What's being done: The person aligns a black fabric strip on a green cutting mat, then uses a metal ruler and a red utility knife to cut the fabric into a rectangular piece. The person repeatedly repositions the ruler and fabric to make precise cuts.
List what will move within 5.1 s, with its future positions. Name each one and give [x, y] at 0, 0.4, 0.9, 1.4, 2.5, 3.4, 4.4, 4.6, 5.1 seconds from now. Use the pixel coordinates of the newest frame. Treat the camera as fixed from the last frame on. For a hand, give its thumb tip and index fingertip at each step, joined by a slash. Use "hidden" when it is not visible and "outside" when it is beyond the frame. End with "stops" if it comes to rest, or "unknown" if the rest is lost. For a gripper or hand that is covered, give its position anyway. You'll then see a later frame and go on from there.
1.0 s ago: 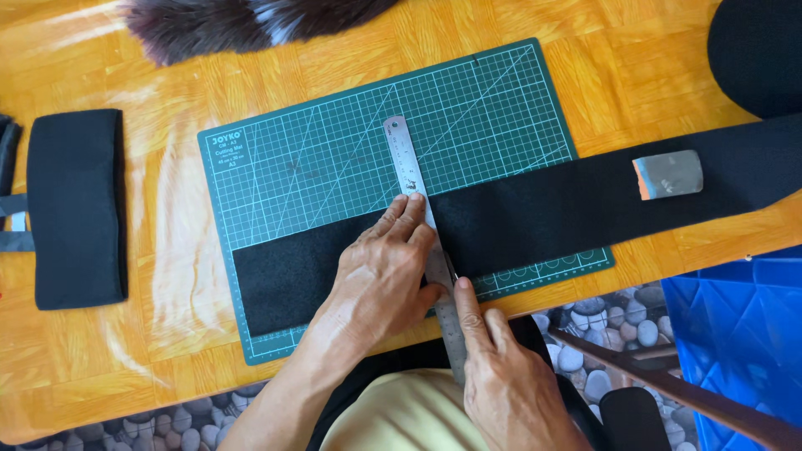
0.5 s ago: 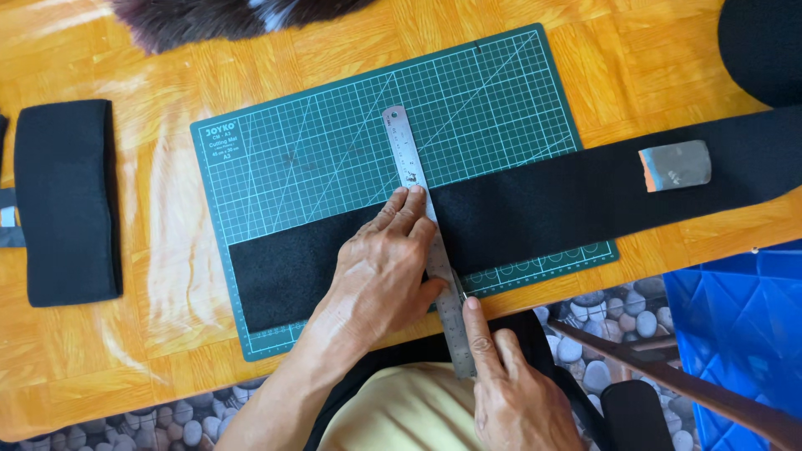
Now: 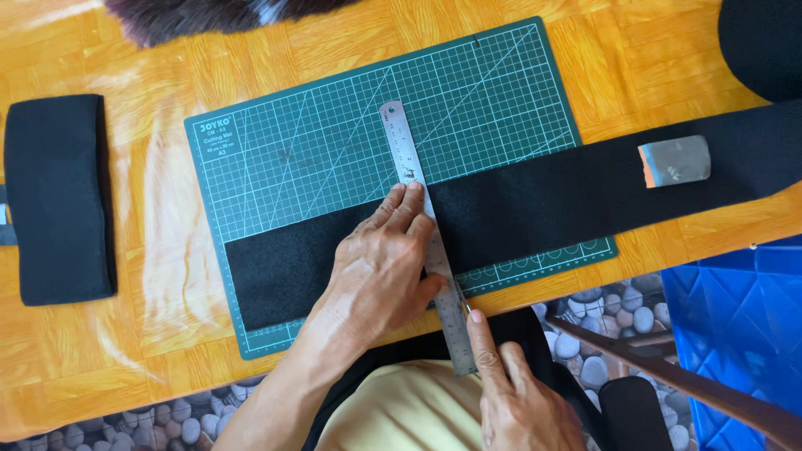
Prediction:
red utility knife: [475, 328] [506, 290] [491, 279] [492, 277] [490, 280] [473, 251] [442, 225] [443, 228] [456, 274]
right hand: [488, 392]/[476, 314] [503, 340]/[515, 269] [444, 342]/[503, 249] [443, 344]/[503, 251] [437, 344]/[504, 250] [475, 304]/[482, 232] [450, 284]/[447, 209] [447, 287]/[448, 217] [474, 337]/[459, 258]

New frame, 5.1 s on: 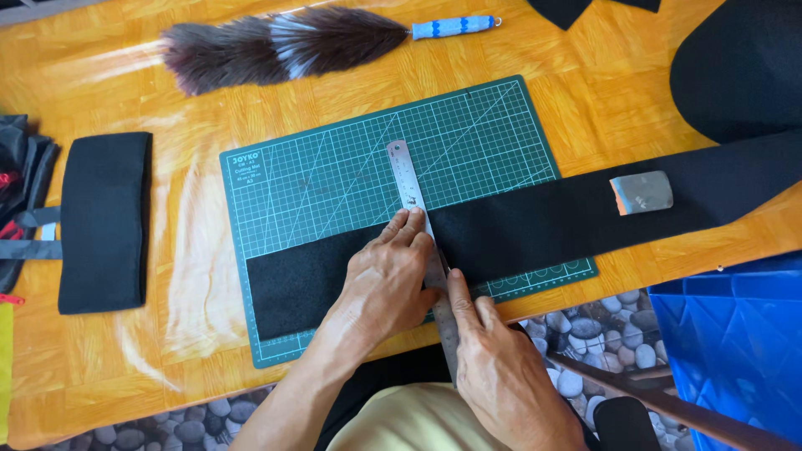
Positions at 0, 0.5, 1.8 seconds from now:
red utility knife: [452, 286] [460, 310] [455, 260]
right hand: [469, 342]/[455, 271] [474, 368]/[462, 298] [462, 301]/[457, 235]

